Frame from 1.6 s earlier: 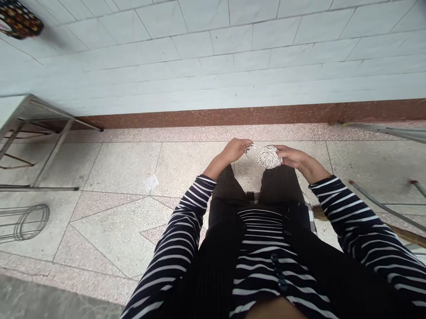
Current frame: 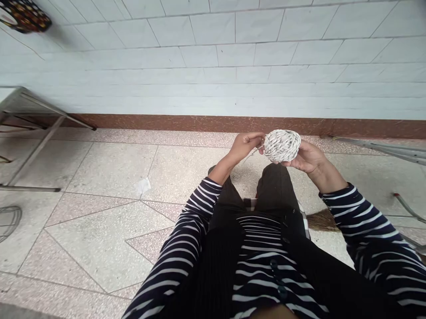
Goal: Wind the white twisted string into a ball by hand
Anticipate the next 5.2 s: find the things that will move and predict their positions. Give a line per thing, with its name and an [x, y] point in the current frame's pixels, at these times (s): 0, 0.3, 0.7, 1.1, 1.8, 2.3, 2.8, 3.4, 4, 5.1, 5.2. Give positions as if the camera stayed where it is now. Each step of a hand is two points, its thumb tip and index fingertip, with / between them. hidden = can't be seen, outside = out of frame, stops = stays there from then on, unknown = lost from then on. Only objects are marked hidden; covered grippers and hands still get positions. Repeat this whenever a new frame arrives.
ball of white twisted string: [282, 146] [284, 150] [291, 149] [275, 139] [260, 157] [260, 162] [292, 130] [291, 134] [271, 166] [263, 164] [262, 163]
left hand: [263, 138]/[268, 139] [267, 147]/[266, 152] [250, 147]/[246, 155] [256, 159]/[254, 168] [253, 149]/[246, 160] [262, 144]/[252, 153] [262, 163]/[256, 171] [266, 161]/[261, 169] [266, 151]/[262, 158] [263, 151]/[257, 157] [260, 151]/[256, 156]
right hand: [284, 145]/[271, 143] [289, 156]/[272, 140] [293, 161]/[283, 136] [279, 146]/[275, 126] [260, 161]/[261, 150] [263, 170]/[260, 155] [286, 140]/[296, 124] [290, 144]/[291, 128] [278, 172]/[270, 160] unknown

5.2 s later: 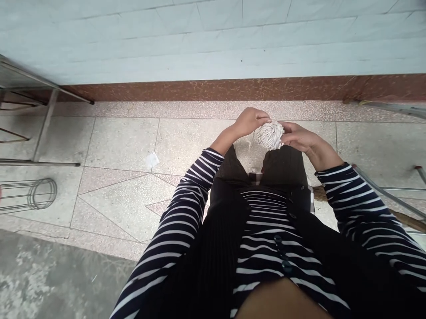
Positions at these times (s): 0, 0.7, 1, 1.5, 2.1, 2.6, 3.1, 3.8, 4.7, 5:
ball of white twisted string: [270, 136] [267, 145] [276, 133] [280, 122] [297, 95] [271, 133] [301, 97] [289, 125] [294, 117] [306, 95]
left hand: [268, 120]/[263, 127] [263, 138]/[259, 143] [267, 129]/[270, 133] [257, 116]/[263, 118] [263, 131]/[259, 138] [260, 112]/[258, 118] [264, 134]/[260, 141] [264, 125]/[262, 132] unknown
right hand: [275, 142]/[271, 132] [269, 149]/[266, 140] [282, 138]/[272, 130] [285, 134]/[279, 106] [289, 108]/[300, 84] [278, 144]/[271, 124] [275, 119]/[272, 98] [297, 135]/[285, 106] [295, 130]/[294, 105] [293, 108]/[314, 91]

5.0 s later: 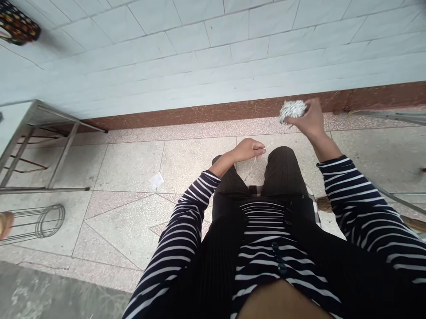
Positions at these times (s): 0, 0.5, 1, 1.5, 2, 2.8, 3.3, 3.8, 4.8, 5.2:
ball of white twisted string: [292, 111] [278, 131] [261, 140] [273, 122] [266, 140] [270, 135] [267, 135] [272, 117] [286, 104] [269, 148]
left hand: [266, 151]/[259, 158] [261, 128]/[258, 137] [256, 132]/[251, 140] [254, 132]/[252, 140] [260, 135]/[254, 144] [264, 138]/[256, 148] [255, 139]/[255, 143] [264, 166]/[254, 173] [266, 159]/[260, 168] [259, 128]/[255, 136]
right hand: [282, 123]/[299, 107] [281, 142]/[278, 124] [264, 144]/[265, 132] [274, 128]/[270, 112] [264, 150]/[266, 136] [264, 142]/[273, 126] [270, 148]/[266, 118] [265, 131]/[273, 106] [274, 121]/[289, 94] [272, 157]/[265, 141]

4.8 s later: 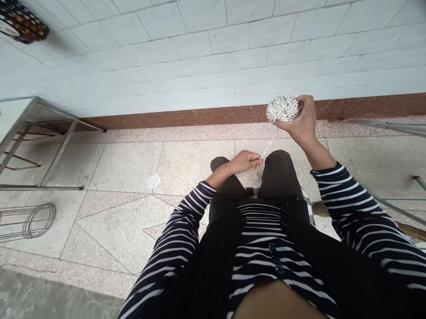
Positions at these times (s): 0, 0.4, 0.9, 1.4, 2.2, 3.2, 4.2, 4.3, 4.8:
ball of white twisted string: [282, 110] [266, 151] [276, 122] [271, 139] [274, 139] [276, 121] [274, 128] [263, 147] [271, 138]
left hand: [263, 162]/[257, 170] [257, 132]/[253, 139] [263, 157]/[256, 167] [255, 140]/[252, 148] [257, 144]/[256, 151] [260, 157]/[256, 163] [260, 157]/[253, 166] [256, 149]/[250, 156] [252, 146]/[251, 152]
right hand: [271, 126]/[285, 101] [269, 160]/[262, 144] [269, 132]/[276, 116] [276, 148]/[267, 130] [278, 152]/[272, 132] [275, 133]/[277, 115] [268, 140]/[279, 126] [262, 155]/[267, 140] [271, 153]/[266, 128]

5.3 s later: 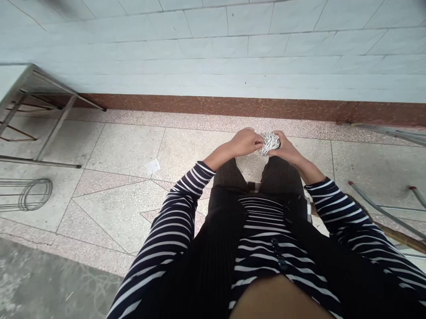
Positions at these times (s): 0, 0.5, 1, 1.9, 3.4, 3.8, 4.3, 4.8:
ball of white twisted string: [270, 143] [276, 148] [272, 147] [292, 114] [284, 124] [265, 157] [287, 124] [264, 155]
left hand: [263, 145]/[257, 152] [261, 135]/[260, 140] [265, 142]/[261, 148] [264, 156]/[259, 164] [265, 158]/[262, 165] [258, 142]/[258, 147] [265, 160]/[260, 168] [253, 138]/[253, 143]
right hand: [267, 152]/[271, 134] [277, 161]/[274, 135] [266, 152]/[271, 136] [279, 125]/[296, 107] [277, 133]/[291, 121] [269, 164]/[267, 154] [278, 134]/[292, 117] [267, 158]/[265, 151]

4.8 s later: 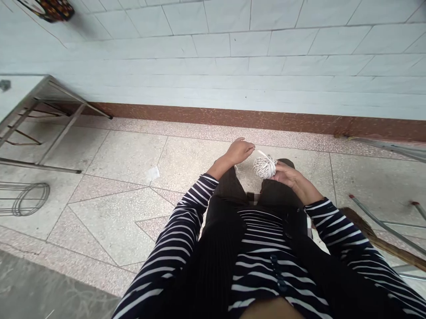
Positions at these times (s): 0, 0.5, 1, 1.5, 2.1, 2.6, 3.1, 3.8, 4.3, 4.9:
ball of white twisted string: [264, 167] [277, 144] [267, 163] [267, 146] [263, 146] [254, 159] [253, 165] [250, 167] [248, 164] [265, 163]
left hand: [254, 150]/[254, 155] [258, 166]/[258, 172] [257, 154]/[251, 159] [255, 153]/[256, 159] [261, 155]/[259, 159] [248, 155]/[255, 151] [247, 164]/[253, 163] [247, 165]/[249, 164] [243, 162]/[249, 162] [262, 170]/[261, 156]
right hand: [267, 170]/[266, 163] [278, 149]/[277, 136] [268, 168]/[265, 156] [272, 150]/[266, 138] [260, 162]/[264, 129] [255, 168]/[245, 146] [260, 175]/[254, 149] [280, 175]/[280, 168] unknown

